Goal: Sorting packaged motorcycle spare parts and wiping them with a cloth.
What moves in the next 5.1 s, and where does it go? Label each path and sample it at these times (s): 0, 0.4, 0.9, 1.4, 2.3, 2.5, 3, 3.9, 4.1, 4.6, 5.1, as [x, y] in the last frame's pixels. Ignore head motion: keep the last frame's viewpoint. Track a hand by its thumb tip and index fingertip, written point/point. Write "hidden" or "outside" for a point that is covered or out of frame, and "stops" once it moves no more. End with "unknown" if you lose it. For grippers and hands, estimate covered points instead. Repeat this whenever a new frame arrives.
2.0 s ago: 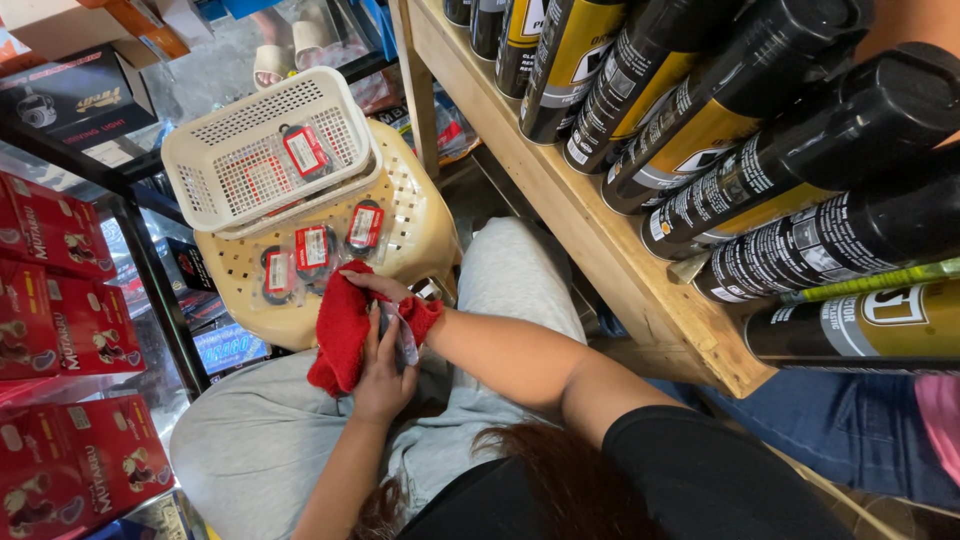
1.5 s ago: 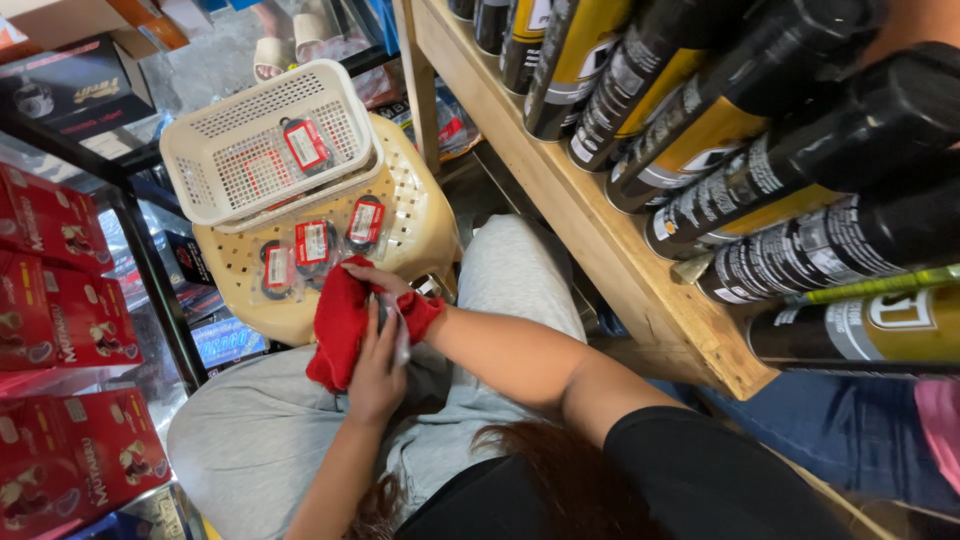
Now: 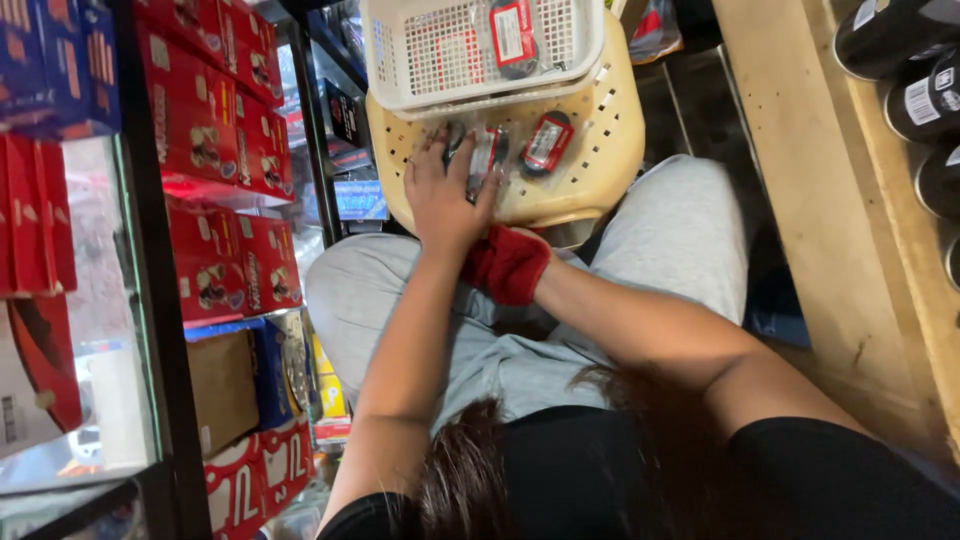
red cloth: [507, 264] [506, 266] [505, 266] [502, 262] [509, 263] [507, 261] [502, 266] [494, 268] [521, 271] [539, 237] [531, 273]
red-labelled seal packet: [510, 33] [510, 33] [510, 33] [524, 8] [521, 21] [524, 21] [548, 26] [422, 170] [463, 245] [501, 267] hidden
left hand: [497, 176]/[470, 133] [502, 172]/[461, 129] [562, 55]/[546, 9] [563, 79]/[530, 30] [550, 84]/[531, 41] [550, 85]/[532, 44] [549, 85]/[546, 51] [418, 200]/[373, 148] [460, 264]/[446, 212] [512, 277]/[493, 228] [516, 291]/[472, 220]
right hand: [484, 236]/[464, 217] [500, 225]/[480, 221] [502, 225]/[483, 228] [498, 219]/[482, 230] [500, 219]/[478, 223] [499, 218]/[476, 223] [498, 221]/[488, 229] [477, 219]/[461, 255] [503, 220]/[458, 223] [506, 243]/[504, 227] [519, 352]/[480, 298]

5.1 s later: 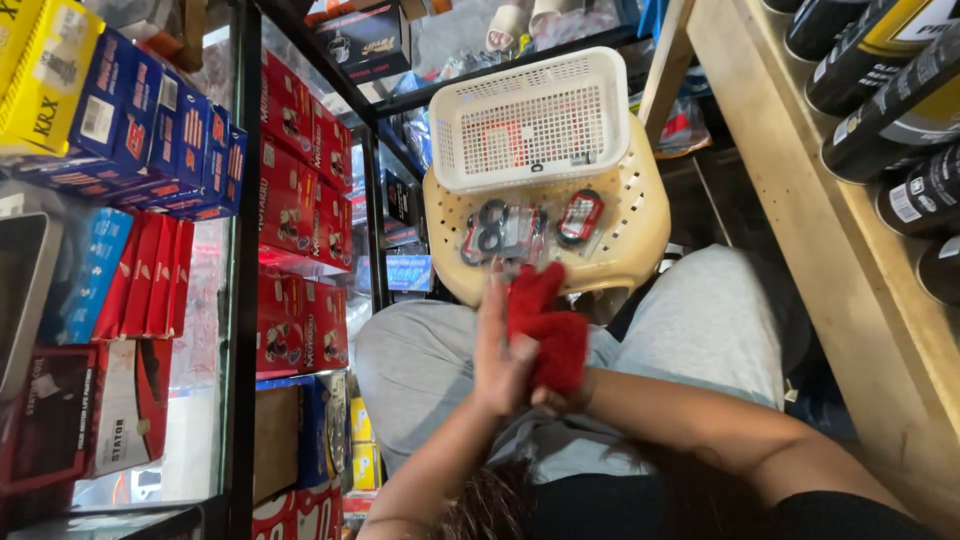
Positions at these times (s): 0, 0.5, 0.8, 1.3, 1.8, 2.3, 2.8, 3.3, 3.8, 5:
red cloth: [546, 330] [535, 322] [539, 295] [546, 303] [549, 293] [536, 255] [535, 310] [564, 300] [590, 304] [617, 316]
red-labelled seal packet: hidden hidden hidden [493, 253] [438, 273] [555, 329] [531, 290] [504, 276] [544, 309] [506, 210]
left hand: [532, 339]/[497, 277] [514, 359]/[479, 288] [529, 352]/[504, 275] [511, 292]/[453, 243] [450, 274]/[434, 244] [589, 368]/[563, 295] [569, 333]/[540, 276] [549, 330]/[516, 269] [545, 327]/[547, 280] [498, 250]/[497, 204]
right hand: [532, 402]/[500, 350] [543, 390]/[502, 352] [529, 344]/[507, 314] [537, 275]/[530, 244] [546, 261]/[539, 259] [613, 246]/[551, 250] [609, 378]/[536, 272] [555, 376]/[547, 280] [573, 301]/[563, 281] [588, 266]/[576, 274]

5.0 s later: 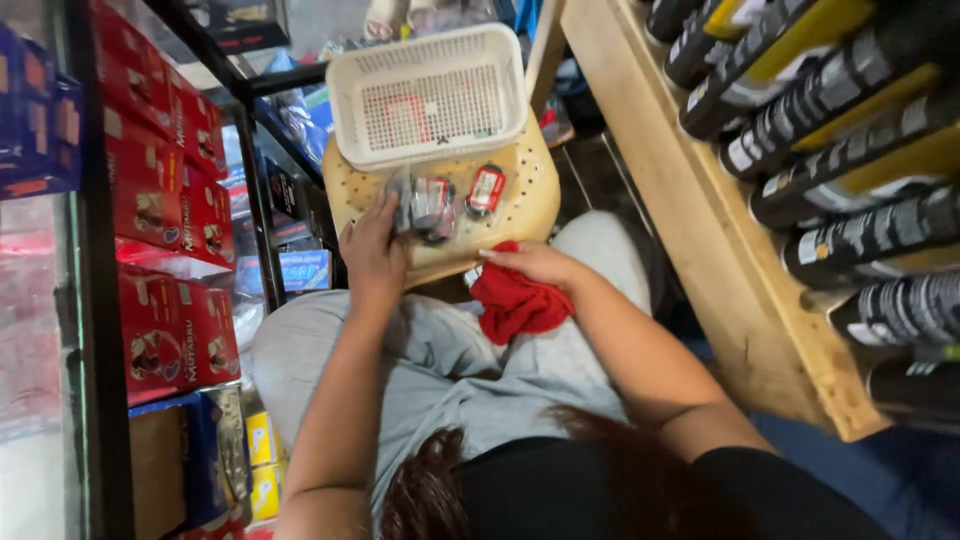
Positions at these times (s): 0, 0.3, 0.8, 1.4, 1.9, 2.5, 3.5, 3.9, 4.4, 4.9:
red cloth: [519, 300] [517, 305] [515, 301] [523, 191] [520, 133] [547, 117] [554, 191] [531, 207] [516, 232] [504, 220]
white perforated plastic basket: [427, 96] [427, 96] [427, 96] [427, 96] [427, 96] [476, 15] [482, 183] [459, 209] [423, 178] [418, 185]
red-labelled seal packet: [402, 201] [424, 185] [425, 197] [421, 197] [417, 198] [414, 208] [361, 197] [359, 222] [392, 220] [368, 203]
left hand: [397, 244]/[392, 194] [442, 233]/[442, 189] [449, 232]/[432, 190] [450, 240]/[424, 195] [444, 236]/[430, 204] [448, 240]/[426, 202] [361, 222]/[357, 205] [376, 241]/[362, 219] [406, 248]/[383, 239] [377, 242]/[371, 230]
right hand: [488, 254]/[478, 264] [489, 262]/[475, 267] [485, 267]/[478, 275] [616, 141]/[590, 106] [478, 177]/[491, 131] [526, 137]/[524, 112] [531, 203]/[526, 191] [492, 235]/[489, 214] [482, 267]/[470, 221] [481, 248]/[463, 223]

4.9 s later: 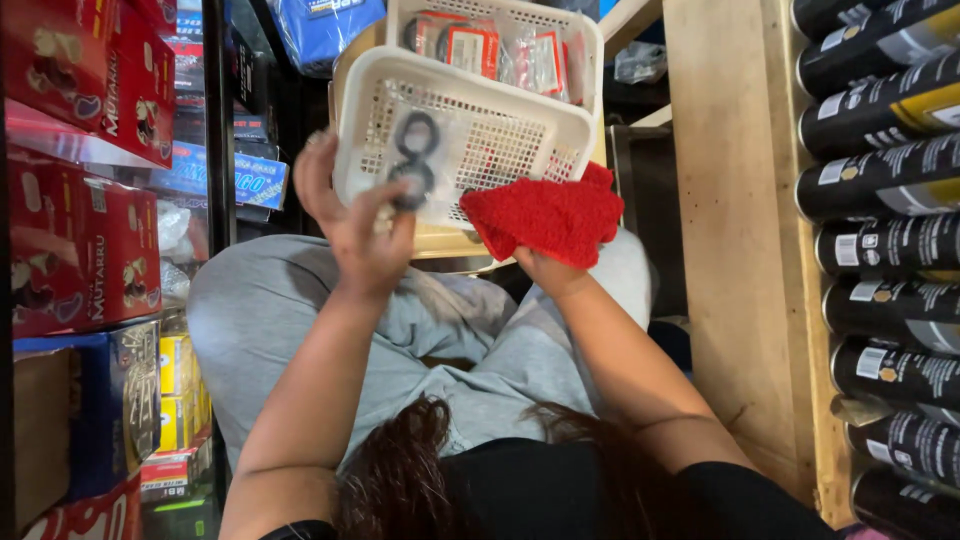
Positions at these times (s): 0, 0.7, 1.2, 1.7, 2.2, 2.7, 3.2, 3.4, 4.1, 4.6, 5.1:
red cloth: [546, 216] [541, 214] [536, 209] [532, 208] [545, 208] [632, 172] [557, 174] [573, 172] [560, 172] [560, 172] [557, 161]
white perforated plastic basket: [465, 143] [454, 151] [443, 145] [439, 129] [444, 133] [534, 72] [471, 85] [474, 79] [466, 90] [467, 88] [462, 67]
red-labelled seal packet: [413, 159] [435, 150] [419, 138] [385, 112] [584, 192] stops
red-labelled seal packet: hidden hidden hidden hidden hidden [520, 205] [534, 208] [542, 209] [458, 97] [474, 106] hidden
left hand: [401, 201]/[401, 190] [434, 173]/[419, 151] [411, 171]/[396, 162] [378, 143]/[361, 116] [541, 327]/[533, 319] [535, 265]/[533, 216] [507, 275]/[542, 258] [502, 243]/[529, 230] [432, 134]/[439, 93] [478, 115]/[461, 64] [520, 87]/[518, 47]
right hand: [507, 236]/[500, 205] [496, 235]/[497, 209] [493, 233]/[494, 204] [491, 230]/[489, 202] [523, 214]/[522, 187] [598, 207]/[620, 160] [539, 195]/[544, 162] [538, 196]/[544, 156] [519, 192]/[526, 154] [515, 190]/[524, 158] [516, 186]/[524, 147]

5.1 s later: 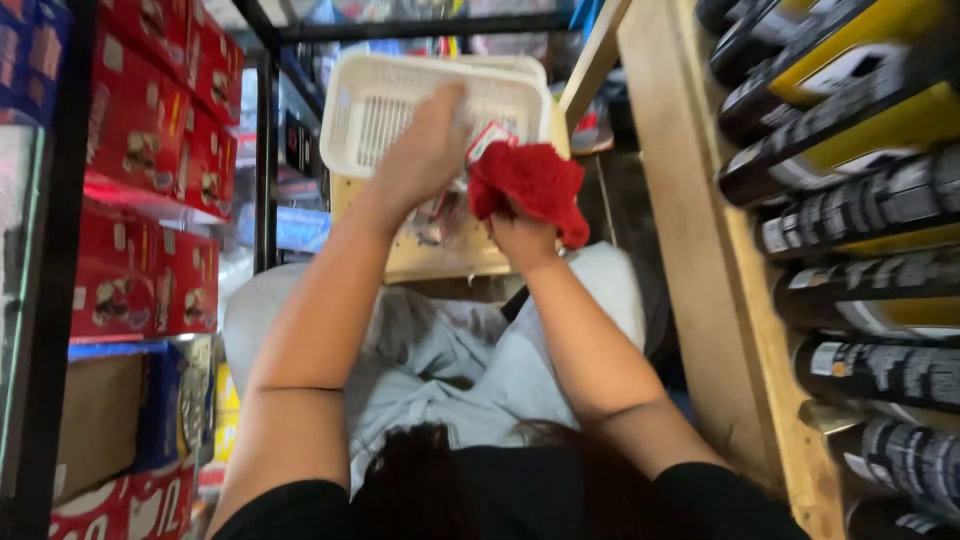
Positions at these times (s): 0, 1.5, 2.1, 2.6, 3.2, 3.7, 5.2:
red cloth: [528, 185] [526, 216] [537, 169] [602, 236] [595, 234] [594, 236] [618, 215]
white perforated plastic basket: [435, 120] [424, 143] [392, 216] [502, 206] [522, 195] [522, 203] [531, 192]
left hand: [465, 126]/[461, 95] [324, 153]/[285, 107] [359, 260]/[311, 214] [406, 327]/[401, 315] [394, 452]/[406, 446] [459, 359]/[463, 349] [395, 199]/[378, 178]
right hand: [494, 212]/[496, 177] [476, 230]/[478, 199] [531, 194]/[542, 150] [593, 174]/[596, 149] [593, 165]/[596, 139] [594, 162]/[595, 137] [624, 143]/[590, 134]

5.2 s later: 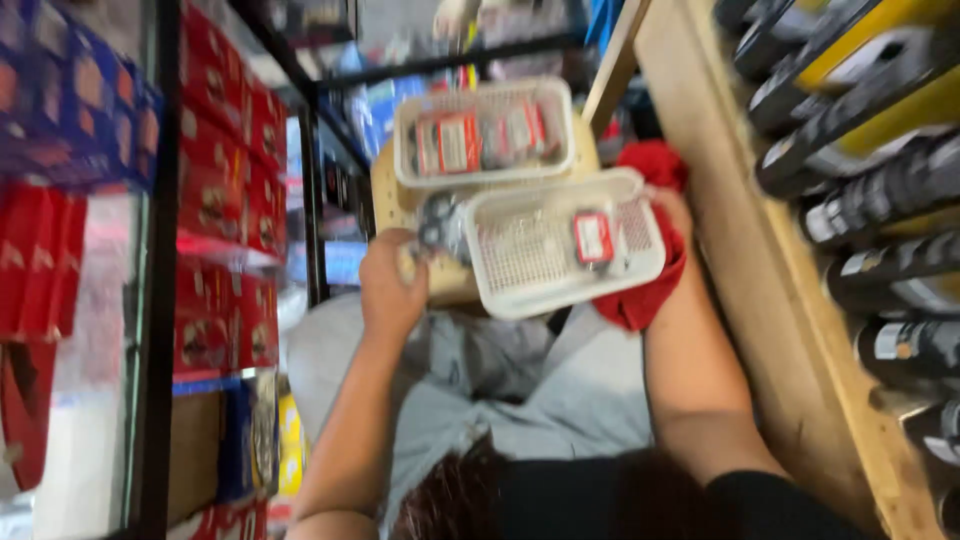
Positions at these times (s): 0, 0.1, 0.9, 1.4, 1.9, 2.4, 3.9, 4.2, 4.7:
red cloth: [651, 247] [647, 251] [633, 264] [611, 278] [612, 276] [520, 241] [529, 249] [557, 199] [508, 168]
white perforated plastic basket: [564, 243] [563, 238] [558, 254] [542, 272] [518, 308] stops
bunch of clear seal packets: [441, 225] [443, 219] [421, 216] [377, 223] [348, 220] [326, 231] [434, 287] [452, 293] [474, 285]
left hand: [429, 252]/[412, 234] [456, 255]/[442, 218] [414, 233]/[414, 216] [359, 238]/[368, 219] [331, 239]/[351, 215] [306, 258]/[324, 229] [402, 284]/[404, 260] [421, 289]/[430, 270] [451, 286]/[455, 276]
right hand: [651, 177]/[616, 170] [645, 185]/[610, 181] [627, 196]/[599, 193] [601, 216]/[605, 189] [600, 210]/[611, 181] [501, 280]/[504, 214] [526, 250]/[528, 214] [604, 134]/[591, 121] [504, 210]/[493, 184]

